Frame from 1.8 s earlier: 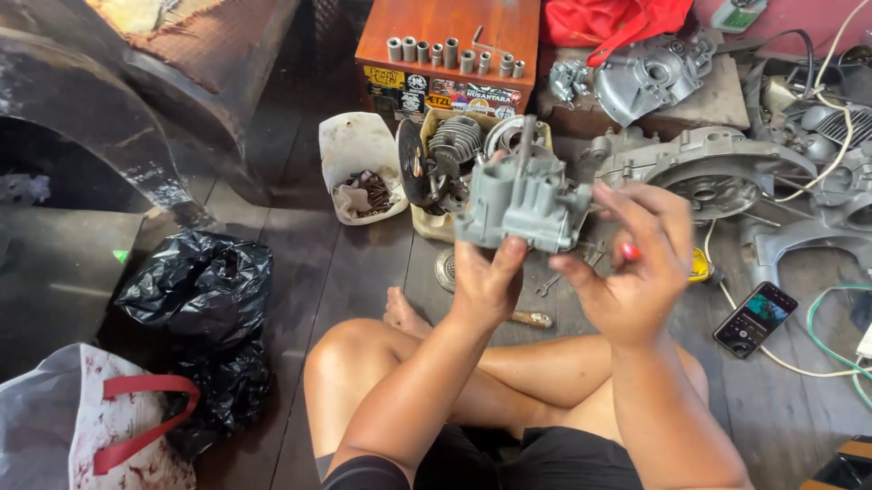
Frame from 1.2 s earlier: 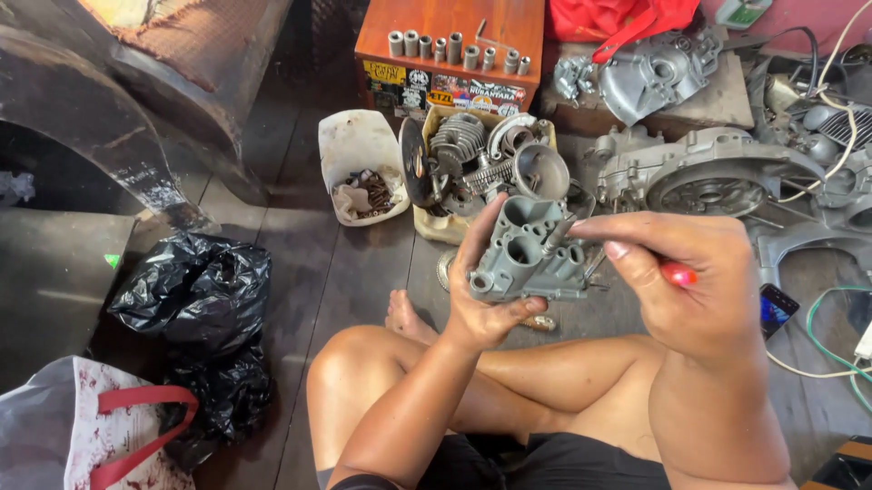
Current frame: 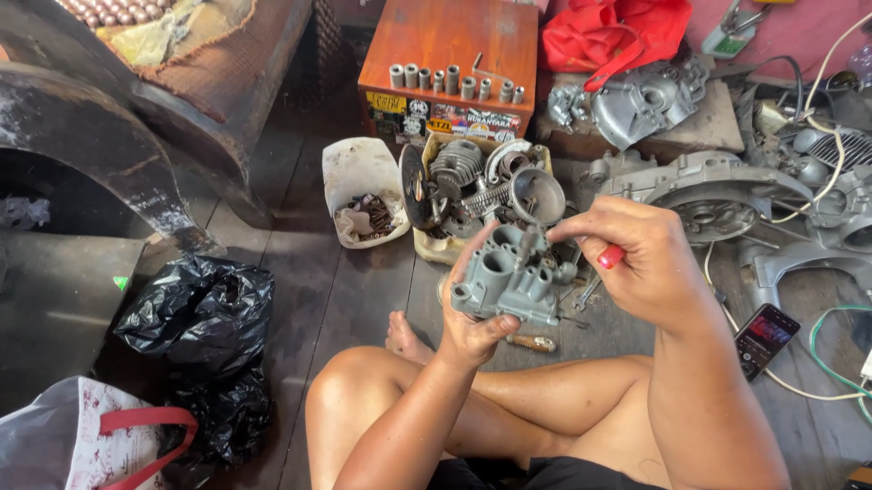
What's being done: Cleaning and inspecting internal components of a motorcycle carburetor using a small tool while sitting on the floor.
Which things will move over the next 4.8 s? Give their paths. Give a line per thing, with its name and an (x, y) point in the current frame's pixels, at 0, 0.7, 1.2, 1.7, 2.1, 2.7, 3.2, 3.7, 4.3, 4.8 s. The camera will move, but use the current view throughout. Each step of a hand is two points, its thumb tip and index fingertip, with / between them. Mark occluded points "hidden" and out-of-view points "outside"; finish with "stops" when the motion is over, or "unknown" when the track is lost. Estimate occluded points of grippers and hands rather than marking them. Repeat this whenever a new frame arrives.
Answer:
grey metal carburetor body: (512, 276) (528, 283) (546, 292) (501, 305) (519, 289) (575, 263) (577, 261) (576, 269) (446, 303) (452, 305)
thin red-handled tool: (612, 256) (610, 308) (635, 304) (560, 333) (575, 325) (612, 311) (616, 311) (613, 321) (533, 330) (476, 347)
long metal adjusting screw with spring: (527, 245) (549, 250) hidden hidden hidden hidden hidden hidden hidden hidden
left hand: (516, 325)/(494, 227) (529, 329)/(502, 234) (559, 338)/(523, 247) (511, 338)/(491, 267) (503, 327)/(486, 283) (504, 459)/(510, 452) (501, 463)/(498, 451) (510, 453)/(526, 432) (390, 289)/(440, 266) (412, 286)/(447, 274)
right hand: (589, 242)/(552, 237) (568, 332)/(555, 246) (614, 299)/(589, 239) (515, 339)/(531, 295) (528, 319)/(559, 282) (581, 298)/(610, 267) (585, 298)/(614, 264) (579, 301)/(618, 274) (507, 329)/(508, 299) (498, 323)/(490, 310)

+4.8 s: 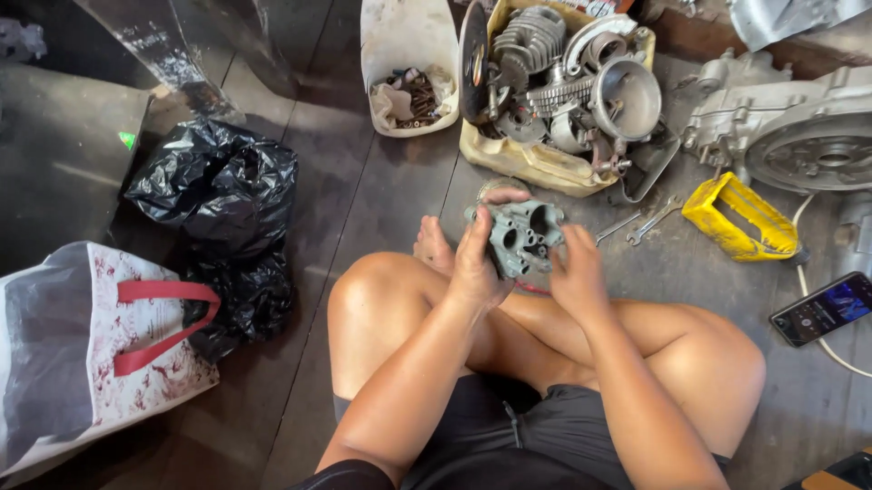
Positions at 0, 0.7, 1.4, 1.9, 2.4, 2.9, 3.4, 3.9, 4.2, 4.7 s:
grey metal carburetor body: (520, 237) (531, 239) (491, 215) (498, 223) (513, 236) (515, 236) (524, 245) stops
screwdriver with worn tan handle: hidden hidden (565, 261) (628, 265) (672, 316) (666, 313) (659, 330) (651, 347) (664, 342) (669, 337)
long metal adjusting screw with spring: hidden (568, 265) (518, 246) (541, 246) (556, 262) (557, 262) (564, 280) (559, 293) (561, 286) (564, 285)
left hand: (478, 207)/(520, 195) (538, 227)/(549, 213) (451, 193)/(495, 164) (491, 202)/(507, 185) (515, 217)/(528, 205) (517, 216)/(528, 205) (539, 238)/(541, 217) (543, 243)/(550, 230) (533, 234)/(546, 226) (533, 236)/(542, 225)
right hand: (553, 253)/(549, 238) (577, 275)/(582, 291) (574, 264)/(584, 246) (640, 292)/(637, 254) (686, 337)/(695, 305) (684, 340)/(691, 306) (675, 365)/(666, 323) (667, 371)/(664, 334) (674, 376)/(679, 330) (689, 373)/(689, 327)

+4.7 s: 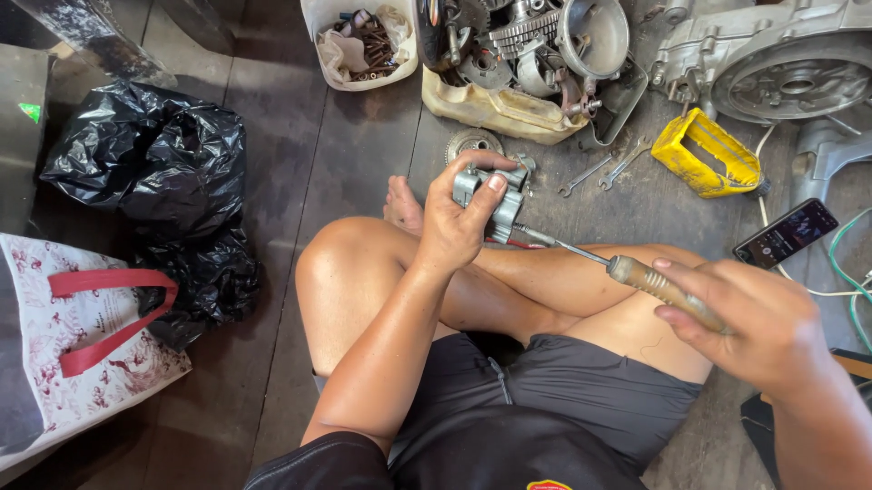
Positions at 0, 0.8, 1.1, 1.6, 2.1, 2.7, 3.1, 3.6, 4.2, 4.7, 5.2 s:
grey metal carburetor body: (490, 200) (493, 193) (501, 200) (501, 199) (500, 196) (504, 198) stops
screwdriver with worn tan handle: (643, 278) (666, 243) (651, 231) (655, 193) (645, 194) (651, 186) (640, 203) (650, 197) (643, 204) (637, 217) (652, 195)
long metal adjusting screw with spring: (535, 234) (533, 216) (527, 209) (522, 202) (516, 200) (516, 205) (522, 207) stops
left hand: (501, 184)/(510, 171) (480, 170)/(503, 160) (479, 169)/(506, 164) (471, 173)/(498, 161) (470, 170)/(497, 158) (469, 167)/(502, 155) stops
right hand: (663, 311)/(664, 266) (720, 284)/(809, 236) (696, 285)/(757, 210) (714, 192)/(801, 148) (718, 211)/(788, 150) (723, 236)/(792, 115) (682, 234)/(762, 151) (748, 217)/(827, 133) (689, 221)/(773, 161) (737, 253)/(804, 176) (726, 254)/(776, 139)

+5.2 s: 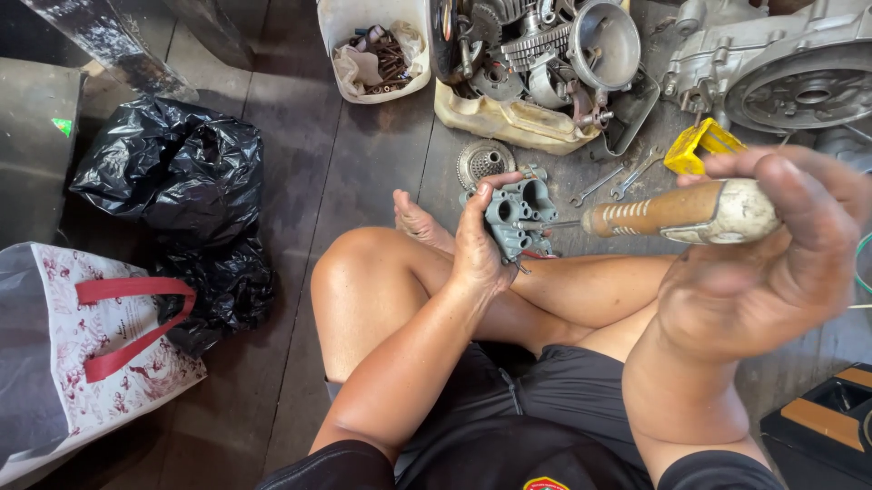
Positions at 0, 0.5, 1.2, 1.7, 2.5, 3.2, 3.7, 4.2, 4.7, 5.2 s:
grey metal carburetor body: (516, 215) (520, 224) (509, 217) (500, 209) (506, 214) (505, 211) (484, 199) (495, 208) (495, 212) (503, 214)
screwdriver with worn tan handle: (654, 215) (643, 274) (657, 297) (644, 275) (651, 249) (650, 245) (585, 221) (560, 212) stops
long metal adjusting screw with spring: (531, 226) (541, 247) (528, 246) (526, 232) (530, 234) (529, 228) (525, 210) (544, 223) (544, 229) (542, 237)
left hand: (483, 184)/(515, 175) (489, 198)/(520, 184) (474, 197)/(508, 176) (463, 193)/(492, 170) (472, 192)/(500, 175) (471, 189)/(499, 171) (463, 181)/(479, 161) (504, 192)/(505, 175) (504, 194)/(510, 181) (518, 199)/(519, 186)
right hand: (726, 274)/(772, 164) (714, 316)/(791, 267) (684, 340)/(806, 322) (682, 334)/(747, 301) (678, 320)/(778, 225) (668, 282)/(771, 229) (542, 235)/(529, 218) (574, 211)/(562, 247) (553, 236)/(553, 227) (553, 242)/(553, 249)

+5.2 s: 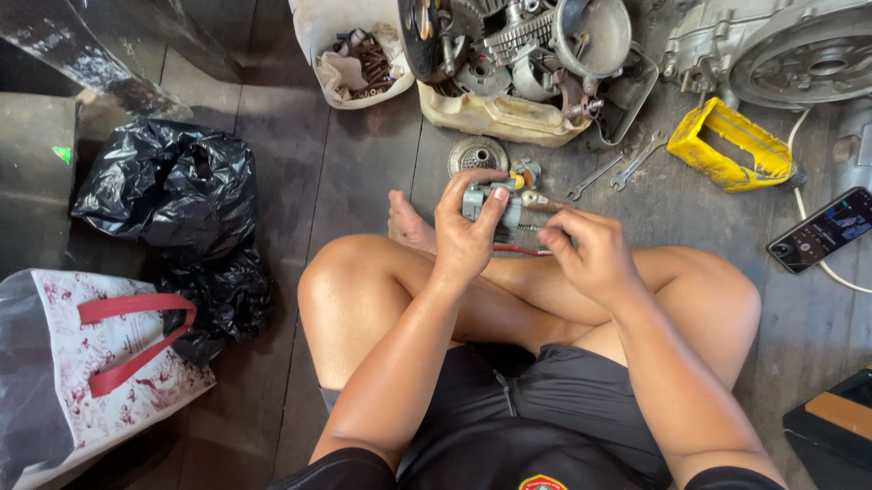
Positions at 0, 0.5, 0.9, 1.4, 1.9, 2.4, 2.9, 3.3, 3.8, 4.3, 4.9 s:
grey metal carburetor body: (492, 208) (489, 207) (491, 209) (491, 208) (492, 205) (493, 204) (474, 189) (454, 185) (414, 171) (414, 168) (428, 171)
screwdriver with worn tan handle: (548, 204) (548, 204) (548, 204) (548, 204) (548, 204) (548, 204) (548, 204) (548, 204) (548, 204) (548, 204) (604, 130)
long metal adjusting screw with spring: (534, 229) (540, 228) (540, 228) (541, 228) (541, 222) (540, 220) (509, 184) hidden hidden hidden hidden
left hand: (505, 192)/(506, 178) (499, 191)/(506, 179) (500, 191)/(506, 181) (503, 187)/(510, 176) (502, 183)/(510, 175) (503, 177)/(512, 171) (458, 158)/(480, 149) (425, 153)/(450, 141) (364, 148)/(391, 128) (361, 147)/(394, 127) (376, 142)/(411, 124)
right hand: (544, 233)/(547, 240) (524, 243)/(544, 217) (536, 230)/(537, 231) (525, 236)/(531, 212) (530, 221)/(535, 231) (526, 225)/(527, 219) (528, 208)/(533, 184) (523, 237)/(528, 228) (559, 189)/(563, 184) (605, 165)/(614, 154) (605, 141)/(598, 106)

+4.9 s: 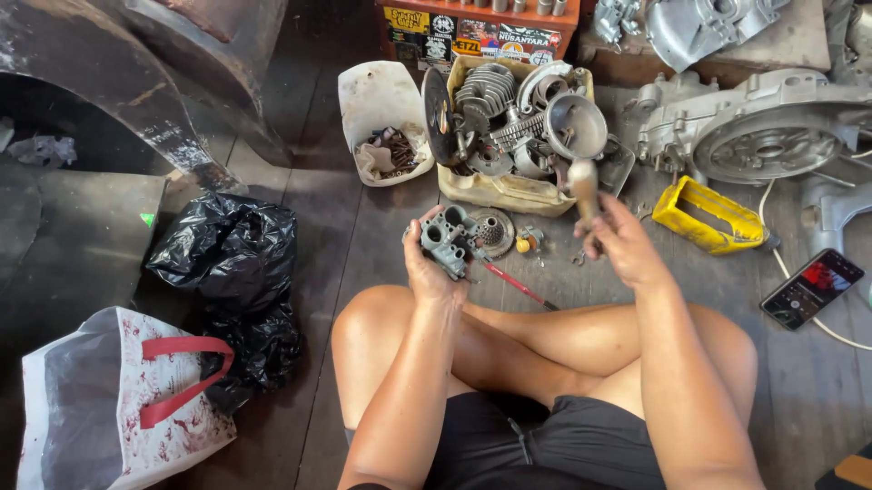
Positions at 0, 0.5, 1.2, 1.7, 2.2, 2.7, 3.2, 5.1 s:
grey metal carburetor body: (450, 241) (456, 237) (457, 240) (428, 240) (437, 238) (442, 238) (446, 237) (461, 244)
screwdriver with worn tan handle: (587, 201) (681, 154) outside outside outside outside outside hidden
left hand: (409, 218)/(436, 205) (418, 217)/(443, 203) (418, 223)/(447, 205) (381, 226)/(413, 203) (392, 222)/(423, 200) (400, 220)/(432, 199) (402, 220)/(437, 197) (411, 225)/(451, 196)
right hand: (595, 217)/(587, 191) (649, 176)/(611, 176) (643, 37)/(616, 40) unknown

